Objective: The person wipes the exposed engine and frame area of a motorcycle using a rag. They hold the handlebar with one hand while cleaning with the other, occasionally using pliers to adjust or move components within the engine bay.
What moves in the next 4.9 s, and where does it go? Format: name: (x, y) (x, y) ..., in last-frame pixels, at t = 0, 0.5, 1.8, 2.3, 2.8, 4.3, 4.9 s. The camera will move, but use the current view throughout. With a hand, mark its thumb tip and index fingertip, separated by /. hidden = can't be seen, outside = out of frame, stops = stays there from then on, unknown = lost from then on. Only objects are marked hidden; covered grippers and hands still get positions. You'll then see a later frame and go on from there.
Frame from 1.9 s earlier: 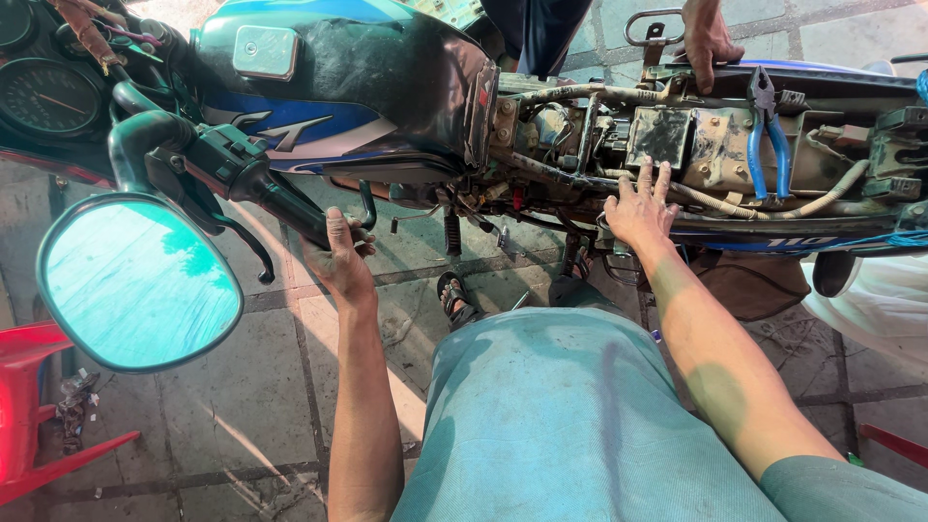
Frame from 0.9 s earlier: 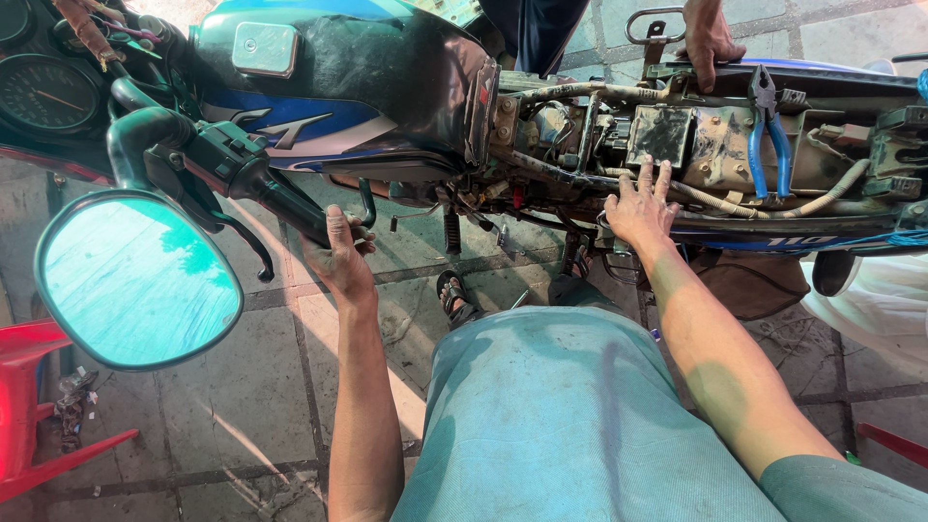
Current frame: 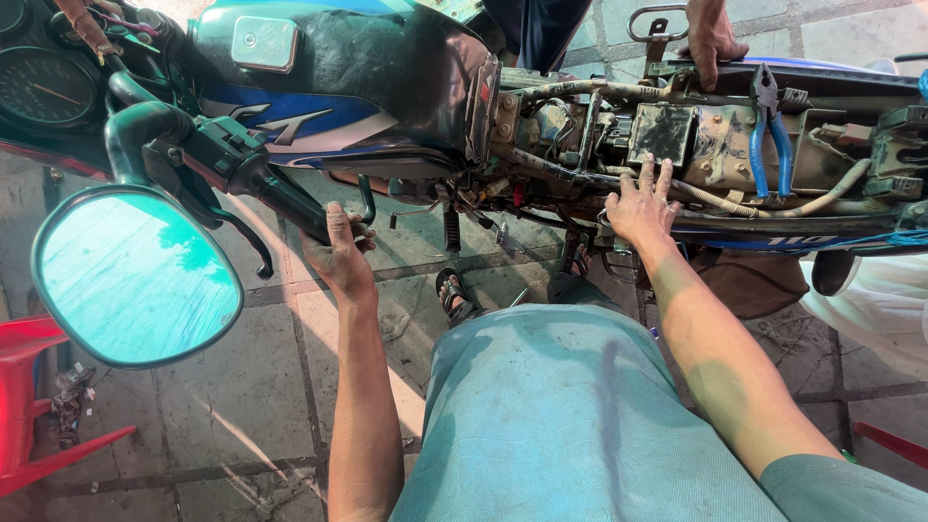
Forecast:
left hand: (334, 210)/(331, 208) (333, 210)/(332, 207) (106, 275)/(97, 266) (128, 281)/(101, 279) (141, 273)/(106, 281) (187, 273)/(156, 279) (206, 271)/(176, 280)

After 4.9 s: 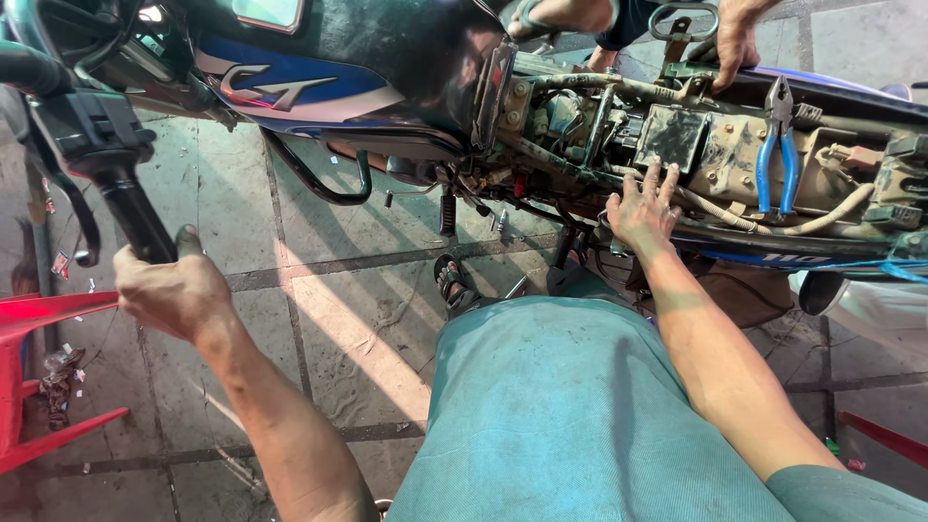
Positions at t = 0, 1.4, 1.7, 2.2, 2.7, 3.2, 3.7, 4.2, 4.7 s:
left hand: (192, 237)/(159, 243) (219, 228)/(191, 236) (238, 224)/(210, 235) (338, 177)/(310, 182) (344, 179)/(313, 187) (350, 190)/(326, 191) (298, 157)/(284, 160) (283, 152)/(267, 154) (286, 148)/(273, 157)
right hand: (611, 198)/(626, 175) (611, 199)/(625, 175) (614, 199)/(626, 176) (611, 198)/(625, 174) (610, 200)/(624, 175) (600, 232)/(630, 197) (574, 246)/(623, 194) (575, 249)/(611, 192) (592, 233)/(617, 189)

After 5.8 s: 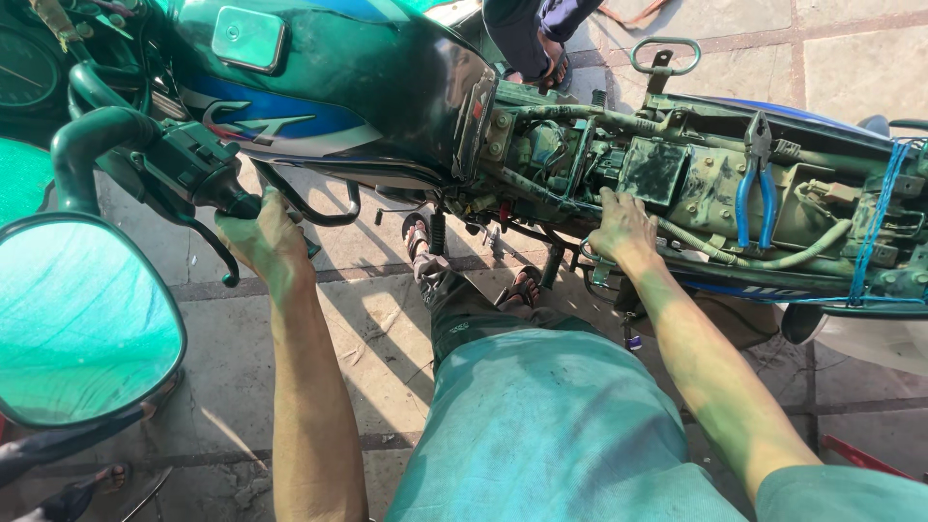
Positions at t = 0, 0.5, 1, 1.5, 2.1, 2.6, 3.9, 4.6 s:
left hand: (274, 187)/(258, 192) (268, 198)/(259, 207) (272, 229)/(258, 229) (253, 234)/(269, 231) (257, 223)/(232, 224) (265, 212)/(248, 211) (262, 212)/(234, 212) (263, 210)/(230, 210)
right hand: (605, 233)/(608, 189) (607, 208)/(627, 153) (619, 213)/(640, 181) (666, 214)/(712, 164) (630, 229)/(641, 155) (635, 229)/(637, 171) (644, 220)/(637, 158) (615, 234)/(621, 193)

